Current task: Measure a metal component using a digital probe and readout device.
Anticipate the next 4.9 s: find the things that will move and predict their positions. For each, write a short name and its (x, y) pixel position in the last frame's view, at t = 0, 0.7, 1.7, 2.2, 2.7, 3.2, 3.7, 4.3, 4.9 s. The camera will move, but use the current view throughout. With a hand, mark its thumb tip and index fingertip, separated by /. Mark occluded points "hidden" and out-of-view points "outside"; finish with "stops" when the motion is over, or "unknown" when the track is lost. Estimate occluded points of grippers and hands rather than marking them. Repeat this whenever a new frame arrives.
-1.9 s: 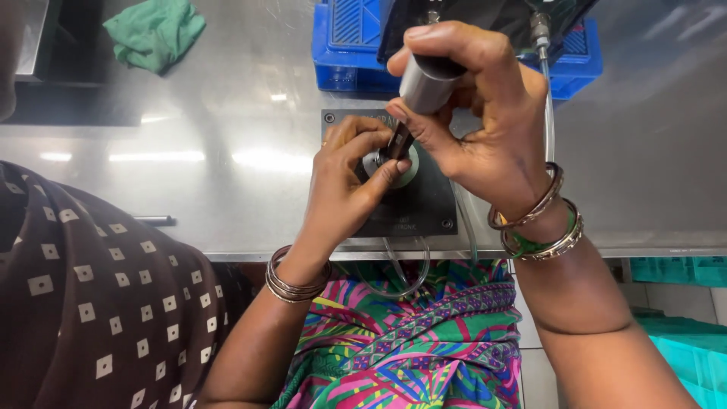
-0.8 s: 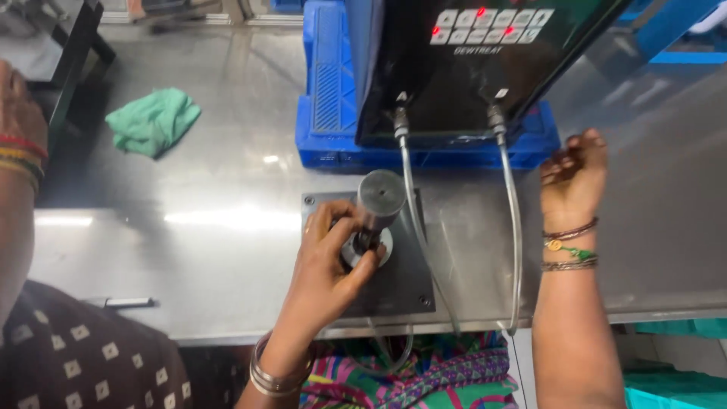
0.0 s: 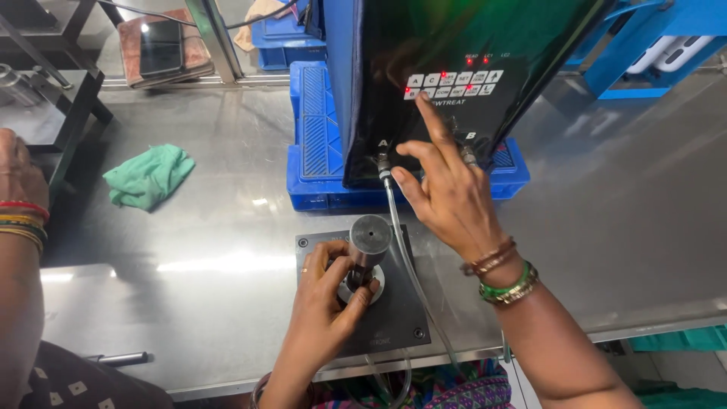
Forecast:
right hand: (401, 168)/(409, 153) (560, 148)/(563, 148) (493, 164)/(494, 164) (495, 164)/(497, 164) (495, 165)/(496, 165) (495, 165)/(496, 165) (498, 165)/(499, 164) (482, 167)/(485, 163) (480, 171)/(482, 166)

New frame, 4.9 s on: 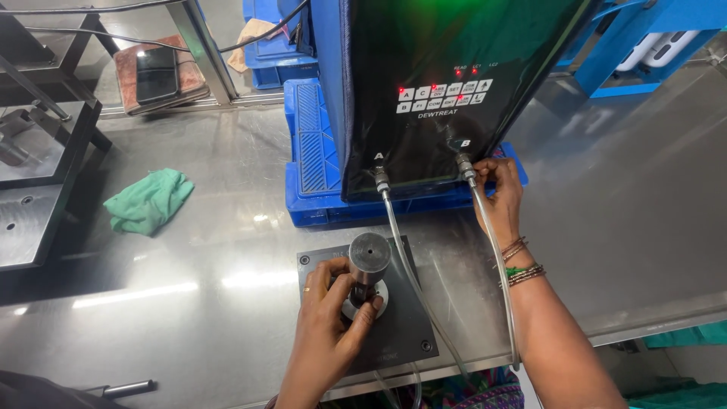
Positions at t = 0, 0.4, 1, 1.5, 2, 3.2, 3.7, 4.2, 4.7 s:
left hand: (376, 306)/(368, 288) (376, 306)/(368, 288) (378, 306)/(369, 287) (379, 305)/(368, 290) (393, 308)/(357, 258) (393, 306)/(373, 284) (392, 306)/(372, 286) (391, 307)/(373, 283) (390, 303)/(373, 278)

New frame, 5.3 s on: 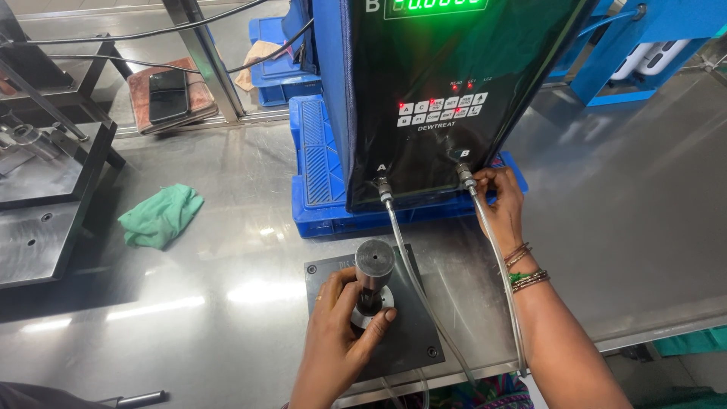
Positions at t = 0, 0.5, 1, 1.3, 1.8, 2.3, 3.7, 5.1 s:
left hand: (394, 311)/(376, 289) (394, 311)/(377, 289) (394, 311)/(377, 289) (394, 311)/(376, 286) (395, 312)/(376, 287) (395, 310)/(377, 285) (395, 312)/(376, 287) (412, 251)/(397, 276)
right hand: (478, 181)/(477, 179) (478, 181)/(476, 180) (481, 178)/(483, 176) (488, 147)/(546, 111) (447, 127)/(537, 90) (447, 121)/(535, 88) (446, 119)/(533, 77) (482, 182)/(491, 166)

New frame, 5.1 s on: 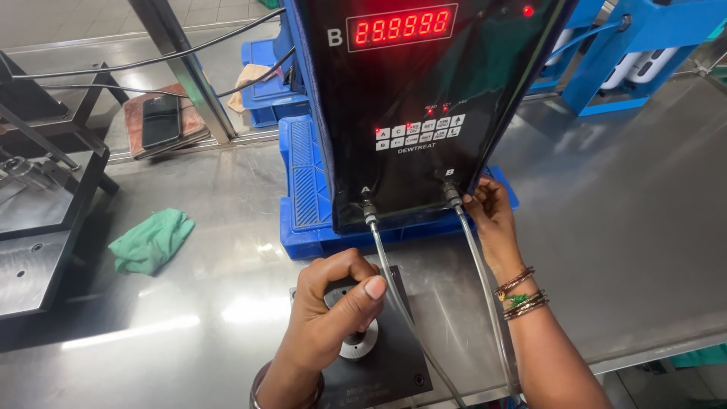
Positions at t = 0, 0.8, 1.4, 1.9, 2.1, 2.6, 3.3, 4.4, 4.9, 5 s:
left hand: (376, 279)/(364, 305) (374, 296)/(354, 316) (368, 297)/(353, 315) (362, 291)/(368, 313) (360, 283)/(372, 274) (381, 271)/(373, 289) (382, 291)/(367, 303) (367, 311)/(357, 315) (327, 315)/(350, 323) (327, 311)/(354, 323)

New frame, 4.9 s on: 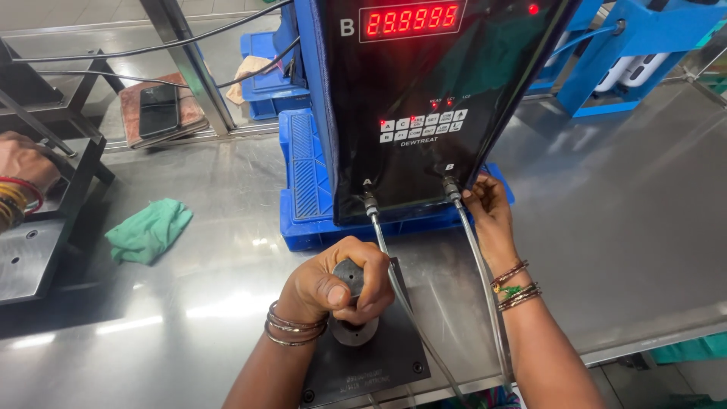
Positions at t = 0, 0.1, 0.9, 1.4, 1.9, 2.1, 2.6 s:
left hand: (335, 292)/(356, 303) (335, 289)/(359, 302) (385, 266)/(376, 280) (384, 267)/(370, 286) (372, 286)/(362, 295) (349, 306)/(375, 267) (384, 306)/(378, 289)

